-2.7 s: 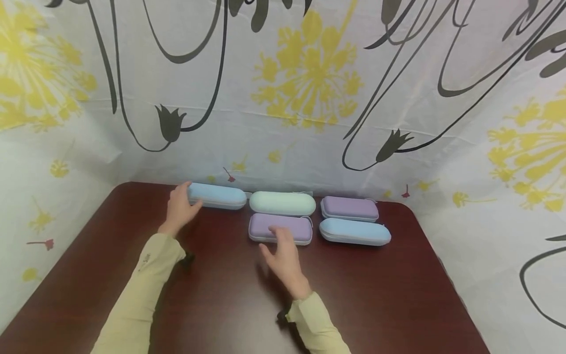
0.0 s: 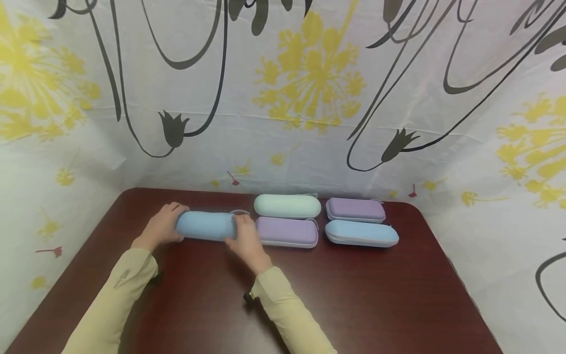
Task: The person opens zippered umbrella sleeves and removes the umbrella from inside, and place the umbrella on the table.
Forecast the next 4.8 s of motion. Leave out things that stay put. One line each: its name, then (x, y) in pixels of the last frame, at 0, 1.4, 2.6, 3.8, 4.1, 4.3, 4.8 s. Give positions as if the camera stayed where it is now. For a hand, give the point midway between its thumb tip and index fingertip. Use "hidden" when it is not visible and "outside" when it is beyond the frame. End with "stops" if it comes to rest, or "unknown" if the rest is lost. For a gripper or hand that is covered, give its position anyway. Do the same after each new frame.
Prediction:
light blue zippered umbrella case: (207, 225) (196, 253) (274, 279) (280, 283) (281, 281) (281, 278) (280, 273)
left hand: (190, 224) (176, 253) (250, 276) (259, 279) (260, 277) (260, 275) (260, 269)
right hand: (235, 227) (234, 254) (310, 279) (315, 268) (316, 268) (315, 262) (318, 257)

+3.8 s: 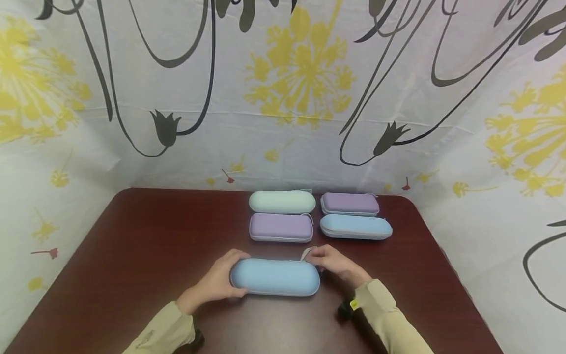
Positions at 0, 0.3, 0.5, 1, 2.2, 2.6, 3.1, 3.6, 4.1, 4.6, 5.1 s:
light blue zippered umbrella case: (275, 277) (275, 275) (276, 272) (275, 268) (275, 266) (274, 265) (273, 267) (274, 270) (273, 273) stops
left hand: (255, 274) (256, 273) (255, 270) (255, 264) (256, 263) (255, 264) (251, 270) (252, 276) (255, 285) (255, 289) (258, 300)
right hand: (310, 262) (311, 262) (310, 256) (313, 252) (324, 281) (316, 286) (313, 284) (301, 286) (298, 287) (293, 292) (289, 293)

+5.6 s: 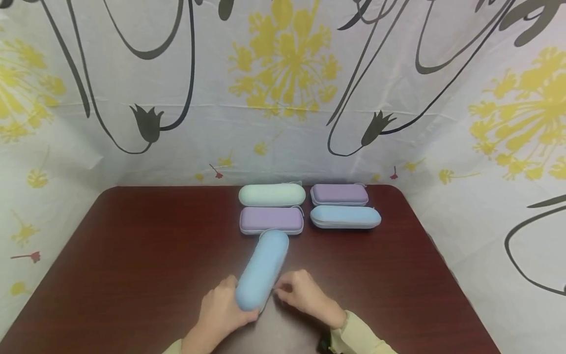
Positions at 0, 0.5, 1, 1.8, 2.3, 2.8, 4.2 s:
light blue zippered umbrella case: (263, 271) (260, 277) (261, 279) (262, 286) (265, 284) (266, 276) (264, 271)
left hand: (254, 302) (249, 266) (267, 243) (259, 252) (252, 258) (246, 264) (240, 269)
right hand: (281, 290) (287, 287) (289, 287) (291, 290) (302, 293) (317, 293) (310, 292)

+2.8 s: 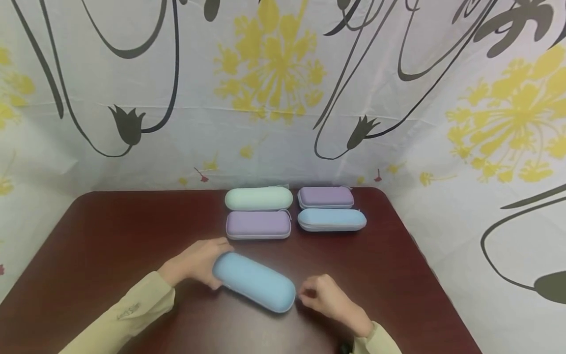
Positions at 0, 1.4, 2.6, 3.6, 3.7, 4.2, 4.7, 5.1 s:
left hand: (233, 269) (226, 275) (228, 278) (235, 263) (239, 261) (254, 250) (261, 248) (258, 243)
right hand: (305, 297) (297, 296) (250, 302) (288, 290) (288, 295) (282, 308) (275, 310) (280, 300)

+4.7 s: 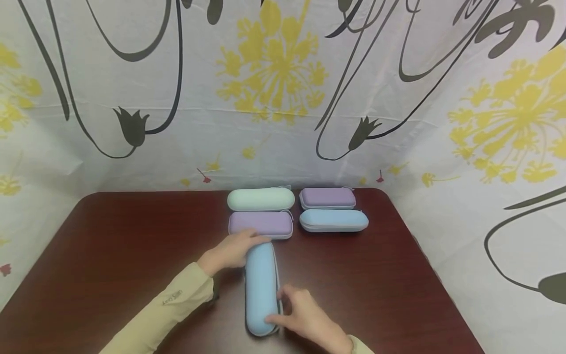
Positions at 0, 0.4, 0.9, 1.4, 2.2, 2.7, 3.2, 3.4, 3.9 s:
light blue zippered umbrella case: (263, 287) (262, 286) (258, 287) (255, 287) (254, 286) (258, 284) (260, 283) (258, 283) (247, 288)
folded blue and black umbrella: hidden hidden (265, 288) (265, 288) (266, 285) (270, 282) (271, 279) (271, 274) (277, 270)
left hand: (263, 248) (260, 243) (258, 258) (247, 262) (249, 261) (251, 259) (251, 259) (252, 259) (239, 262)
right hand: (277, 310) (282, 300) (279, 301) (277, 293) (263, 279) (267, 272) (271, 265) (272, 260) (280, 255)

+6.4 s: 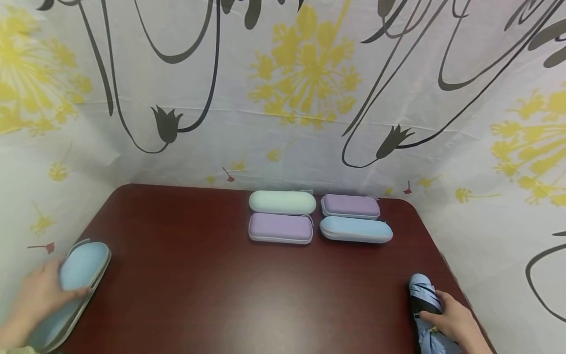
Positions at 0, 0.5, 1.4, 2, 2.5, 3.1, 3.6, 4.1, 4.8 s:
light blue zippered umbrella case: (68, 296) (65, 297) (59, 297) (52, 295) (51, 296) (58, 295) stops
left hand: (79, 276) (76, 280) (62, 270) (51, 279) (48, 283) (62, 268) (138, 244) (166, 243) (218, 231)
right hand: (433, 305) (432, 307) (423, 305) (420, 295) (403, 276) (387, 271) (359, 267) (344, 264) (321, 240)

